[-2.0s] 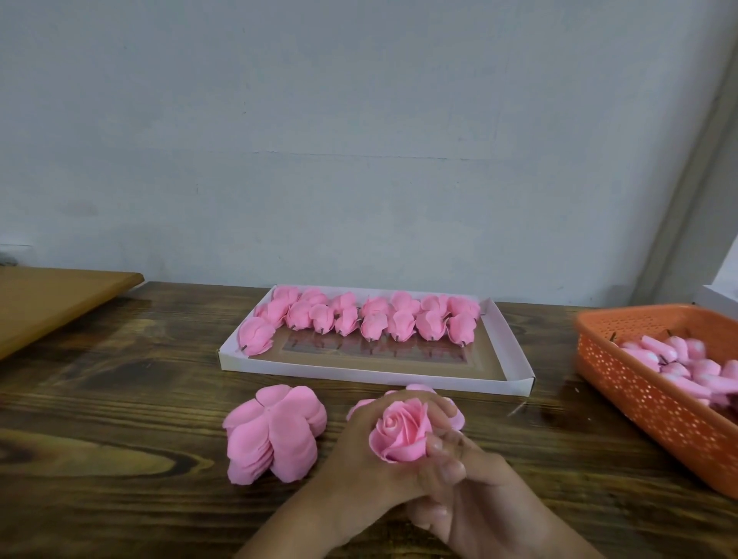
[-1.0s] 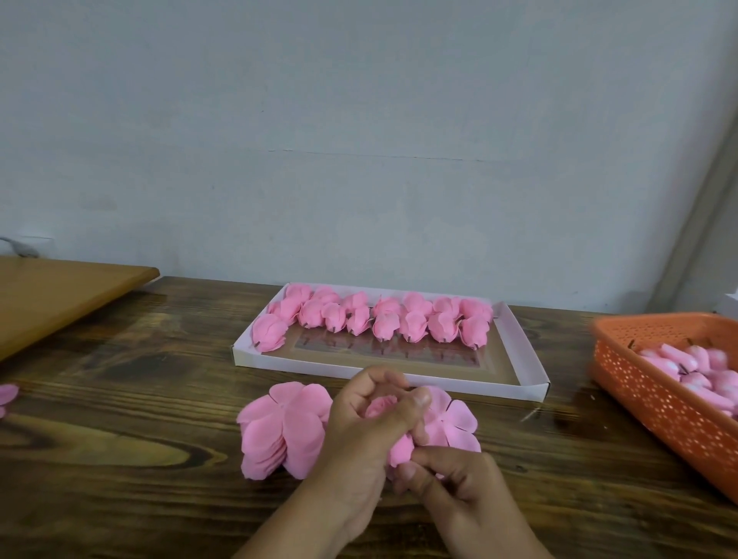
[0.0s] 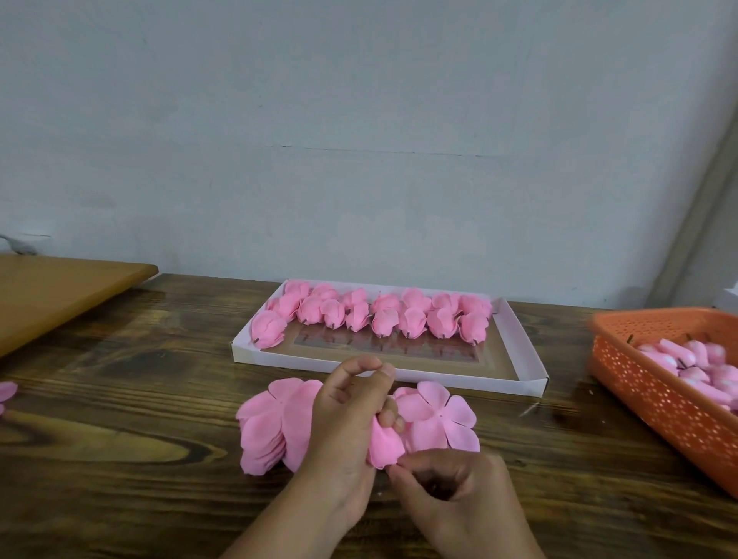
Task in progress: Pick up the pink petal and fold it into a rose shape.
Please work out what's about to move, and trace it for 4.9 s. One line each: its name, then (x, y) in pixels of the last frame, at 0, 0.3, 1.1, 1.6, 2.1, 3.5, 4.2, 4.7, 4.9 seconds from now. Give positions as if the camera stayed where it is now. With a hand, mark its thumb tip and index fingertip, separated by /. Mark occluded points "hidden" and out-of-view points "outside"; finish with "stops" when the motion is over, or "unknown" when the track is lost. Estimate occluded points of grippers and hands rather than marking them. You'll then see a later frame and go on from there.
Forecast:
pink folded rose: (385, 443) (382, 441) (395, 443) (393, 452) (413, 417) (448, 456) (494, 429) (457, 460) (456, 457)
left hand: (396, 373)/(388, 371) (395, 375)/(388, 370) (403, 371)/(397, 346) (386, 368)/(391, 368) (390, 368)/(407, 369) unknown
right hand: (391, 478)/(384, 504) (384, 474)/(371, 466) (391, 473)/(378, 435) (395, 471)/(377, 450) (417, 446)/(406, 419) (397, 484)/(396, 424) (446, 411)/(465, 437) (434, 462)/(444, 482) (427, 466)/(423, 474)

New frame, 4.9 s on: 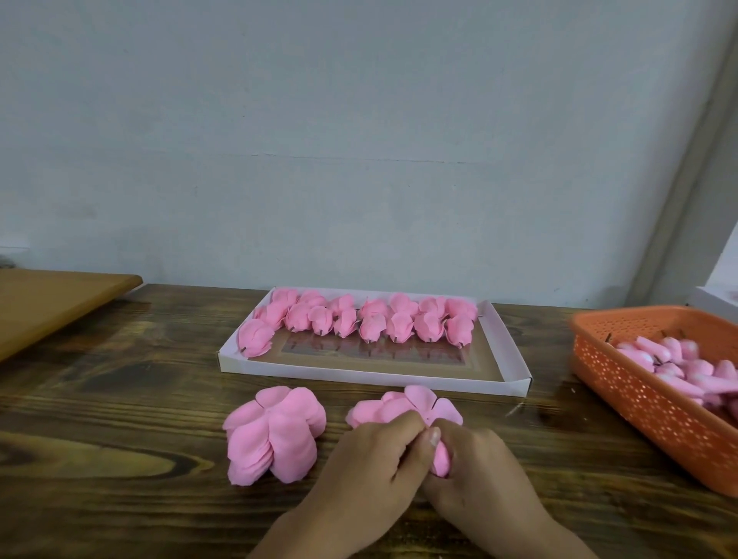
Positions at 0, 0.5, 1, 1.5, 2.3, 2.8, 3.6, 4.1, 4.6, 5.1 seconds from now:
pink folded rose: (441, 459) (438, 450) (438, 450) (440, 454) (428, 450) (436, 448) (440, 446) (418, 471) (378, 418) (408, 452)
left hand: (435, 430)/(425, 453) (426, 419)/(422, 452) (428, 416)/(433, 466) (433, 419)/(452, 427) (417, 418)/(442, 430) (443, 408)/(467, 417) (452, 421)/(460, 426) unknown
right hand: (413, 469)/(409, 476) (417, 452)/(405, 457) (415, 455)/(403, 476) (406, 502)/(402, 504) (380, 476)/(375, 447) (411, 497)/(436, 501) (398, 482)/(386, 448) outside (432, 424)/(459, 460) (394, 477)/(389, 440)

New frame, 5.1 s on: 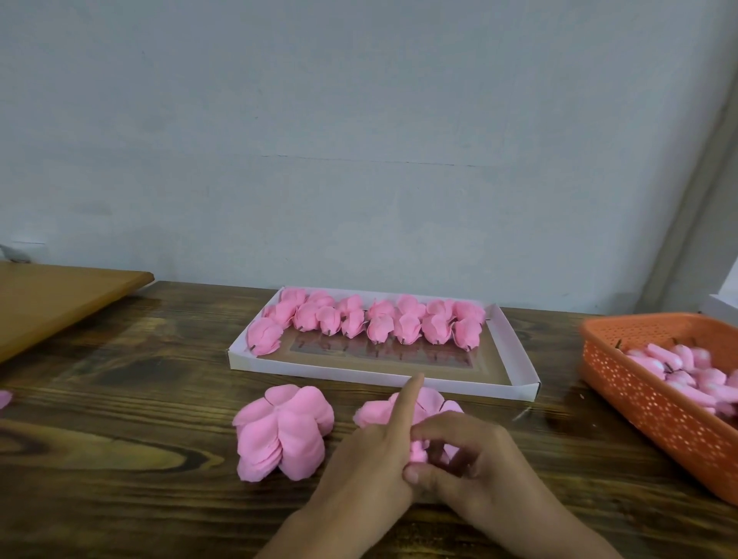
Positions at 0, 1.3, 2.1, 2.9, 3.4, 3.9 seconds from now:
pink folded rose: (417, 453) (392, 422) (403, 430) (440, 388) (430, 399) (387, 337)
left hand: (487, 558)/(444, 485) (445, 415)/(444, 420) (421, 391)/(440, 399) (459, 418)/(421, 382) (454, 424)/(424, 433) (395, 352)/(375, 363)
right hand: (402, 478)/(398, 440) (411, 456)/(382, 414) (398, 467)/(421, 451) (440, 418)/(424, 398) (416, 436)/(441, 429) (446, 432)/(449, 415)

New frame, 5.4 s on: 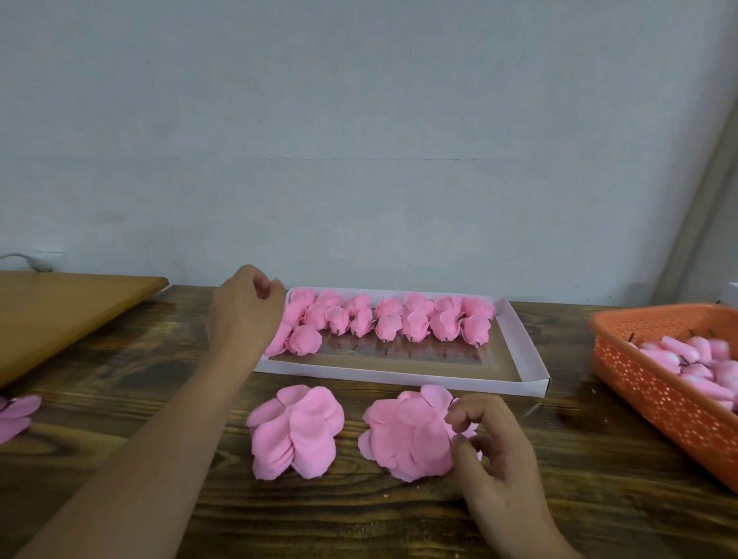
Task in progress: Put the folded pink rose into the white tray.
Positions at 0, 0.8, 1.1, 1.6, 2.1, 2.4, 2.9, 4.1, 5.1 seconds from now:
left hand: (270, 279)/(267, 290) (425, 438)/(432, 410) unknown
right hand: (457, 441)/(445, 429) (489, 416)/(477, 395) unknown

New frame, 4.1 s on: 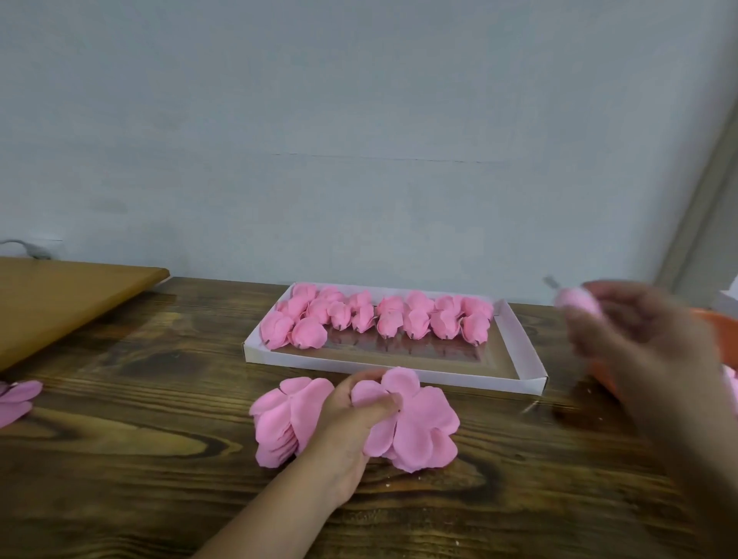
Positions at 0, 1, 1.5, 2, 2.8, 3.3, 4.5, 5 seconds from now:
pink five-lobed petal sheet: hidden (405, 414) (407, 415) (409, 417) (410, 420) (431, 425) (403, 398) (431, 406)
pink rosebud core with stem: hidden (435, 413) (432, 411) (430, 402) (434, 417) (434, 400) (398, 379) (419, 394)

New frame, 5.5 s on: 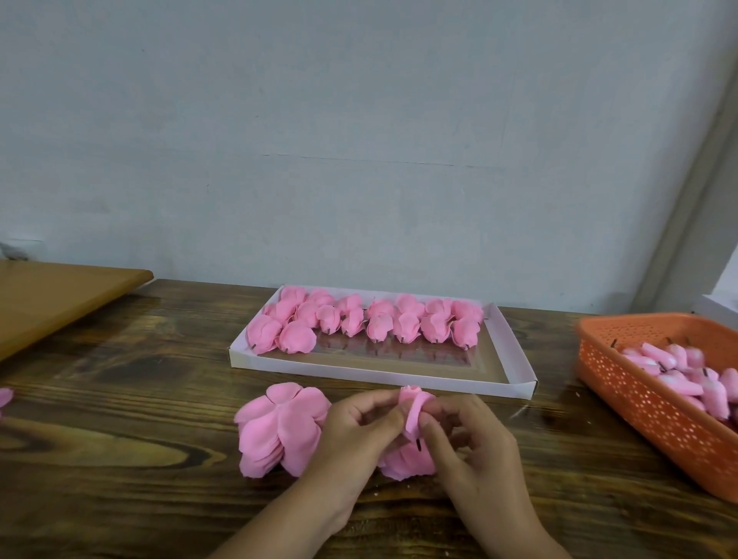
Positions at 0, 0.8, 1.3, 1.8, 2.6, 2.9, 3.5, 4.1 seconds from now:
pink five-lobed petal sheet: (415, 411) (396, 390) (415, 406) (420, 415) (409, 406) (422, 407) (426, 407) (439, 397)
pink rosebud core with stem: (411, 402) (388, 380) (403, 393) (422, 409) (415, 399) (424, 401) (425, 403) (439, 392)
left hand: (419, 400)/(423, 395) (385, 386)/(391, 372) (409, 401)/(409, 381) (427, 412)/(432, 395) (421, 419)/(393, 398) (425, 417)/(424, 411) (419, 422)/(428, 419) (393, 385)/(397, 398)
right hand: (420, 424)/(418, 420) (422, 403)/(419, 415) (437, 413)/(445, 401) (439, 410)/(441, 396) (416, 425)/(411, 403) (415, 425)/(419, 404) (426, 420)/(416, 394) (444, 410)/(439, 390)

